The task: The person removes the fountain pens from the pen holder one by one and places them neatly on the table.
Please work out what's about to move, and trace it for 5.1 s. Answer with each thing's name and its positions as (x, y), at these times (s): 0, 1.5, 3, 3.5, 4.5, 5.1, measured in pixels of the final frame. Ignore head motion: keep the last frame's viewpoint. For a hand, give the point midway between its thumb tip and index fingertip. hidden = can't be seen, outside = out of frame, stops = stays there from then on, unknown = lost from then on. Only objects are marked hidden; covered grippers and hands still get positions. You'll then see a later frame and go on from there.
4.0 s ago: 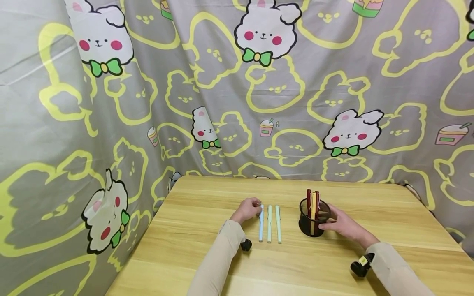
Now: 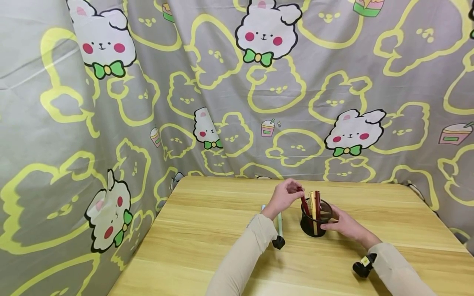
dark red fountain pen: (307, 206) (276, 195) (250, 218) (251, 220) stops
left hand: (305, 191) (270, 174) (252, 199) (253, 202) (257, 206) (258, 207)

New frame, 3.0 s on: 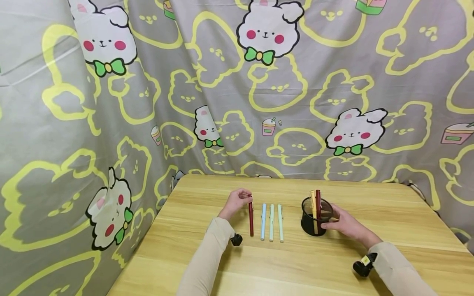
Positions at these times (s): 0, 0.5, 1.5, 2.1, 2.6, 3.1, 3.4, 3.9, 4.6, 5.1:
left hand: (252, 197) (253, 200) (258, 205) (259, 205) (259, 206) (259, 207) (258, 207) (258, 207) (270, 197) (298, 197)

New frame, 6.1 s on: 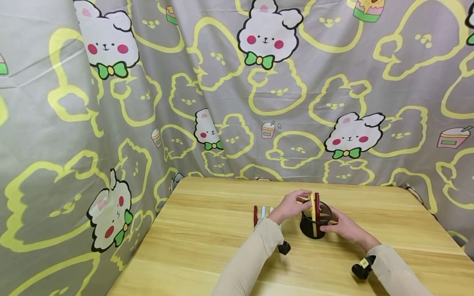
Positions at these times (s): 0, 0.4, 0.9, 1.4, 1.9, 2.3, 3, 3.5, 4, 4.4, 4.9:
yellow fountain pen: (313, 214) (313, 214) (312, 214) (311, 214) (309, 212) (307, 206) (297, 191) (274, 191) (256, 198) (249, 205) (243, 213)
left hand: (314, 199) (314, 199) (313, 201) (312, 200) (309, 197) (306, 190) (293, 174) (272, 172) (254, 180) (248, 186) (243, 196)

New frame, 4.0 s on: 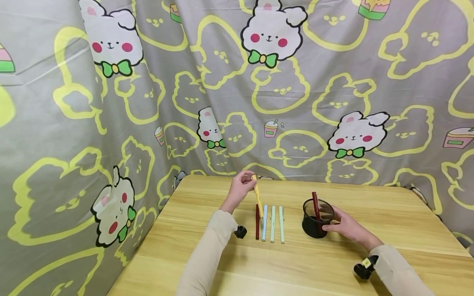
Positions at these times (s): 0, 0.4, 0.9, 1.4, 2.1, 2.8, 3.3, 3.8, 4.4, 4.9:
yellow fountain pen: (258, 197) (251, 204) (245, 212) (245, 215) (248, 218) stops
left hand: (257, 179) (250, 185) (245, 194) (245, 199) (250, 205) (252, 206) (252, 208) (252, 209) (251, 208) (252, 201)

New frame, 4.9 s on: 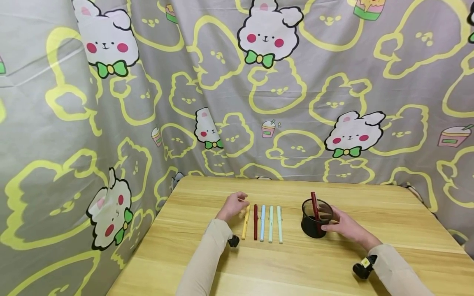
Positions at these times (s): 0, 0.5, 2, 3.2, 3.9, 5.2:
dark red fountain pen: (315, 211) (315, 211) (315, 211) (308, 209) (306, 201) (261, 193)
left hand: (250, 201) (280, 193) (314, 198) (309, 196) (305, 183) (257, 172)

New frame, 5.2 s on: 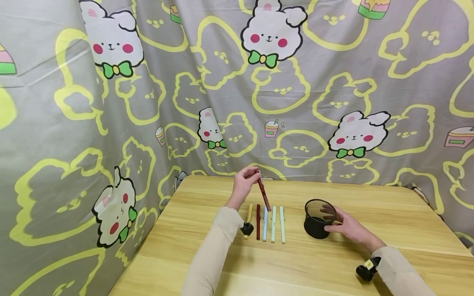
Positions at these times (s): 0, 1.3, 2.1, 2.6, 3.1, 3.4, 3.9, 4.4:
dark red fountain pen: (264, 192) (236, 209) (236, 213) (238, 216) (239, 218) stops
left hand: (260, 172) (238, 191) (238, 196) (240, 201) (244, 206) stops

